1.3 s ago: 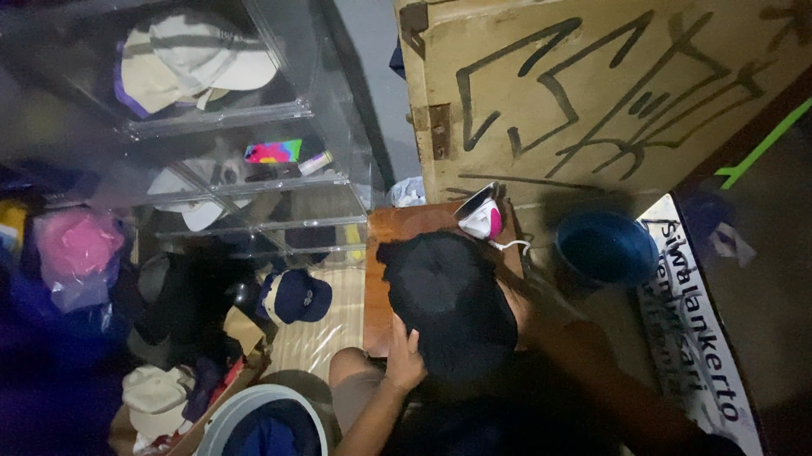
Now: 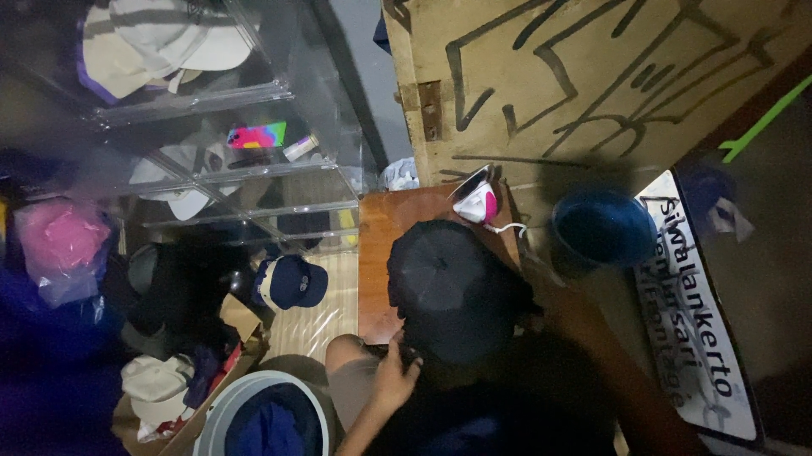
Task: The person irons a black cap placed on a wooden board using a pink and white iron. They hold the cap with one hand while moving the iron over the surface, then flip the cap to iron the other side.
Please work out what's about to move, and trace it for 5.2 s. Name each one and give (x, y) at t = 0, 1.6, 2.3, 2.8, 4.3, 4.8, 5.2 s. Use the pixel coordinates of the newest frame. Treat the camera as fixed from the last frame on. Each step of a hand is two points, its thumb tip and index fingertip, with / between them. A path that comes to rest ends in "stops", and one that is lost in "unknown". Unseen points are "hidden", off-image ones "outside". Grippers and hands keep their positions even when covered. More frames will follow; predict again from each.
left hand: (418, 361)/(404, 331) (419, 338)/(422, 322) (430, 342)/(430, 329) (442, 344)/(447, 332) (441, 339)/(448, 324) (435, 354)/(434, 332) (444, 360)/(440, 330)
right hand: (523, 323)/(526, 260) (511, 313)/(510, 305) (476, 361)/(497, 316) (478, 355)/(506, 306) (483, 360)/(512, 307) (519, 298)/(509, 302) (512, 299)/(518, 296)

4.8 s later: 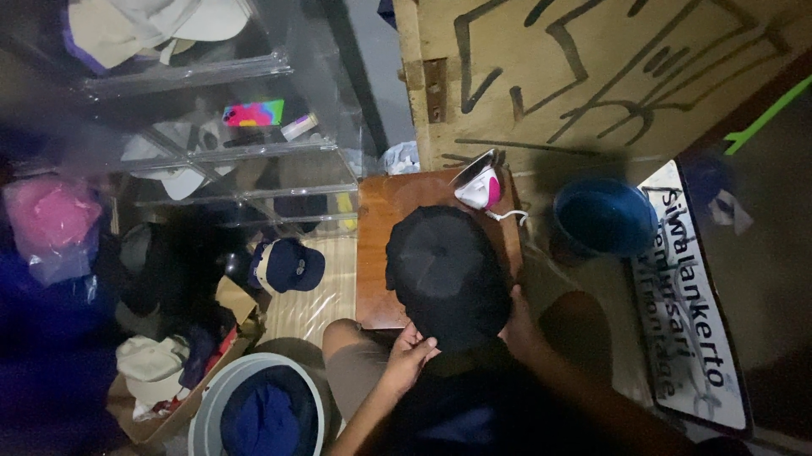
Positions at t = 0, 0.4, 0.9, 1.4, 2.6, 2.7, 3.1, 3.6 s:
black cap: (448, 277) (450, 285) (454, 293) (449, 296) stops
black and white striped cap mold with blue rim: hidden hidden (470, 370) (458, 361) (451, 357) (451, 359) (447, 363) (453, 359)
left hand: (432, 340)/(431, 319) (442, 346)/(438, 316) (434, 333)/(431, 324) (440, 309)/(436, 322) (419, 332)/(414, 332) (418, 335)/(411, 334) (418, 337)/(408, 336) (434, 350)/(428, 334)
right hand: (517, 287)/(507, 290) (510, 287)/(516, 285) (511, 333)/(509, 292) (508, 299)/(504, 303) (498, 328)/(489, 303) (495, 325)/(487, 303) (497, 351)/(485, 339) (501, 354)/(493, 334)

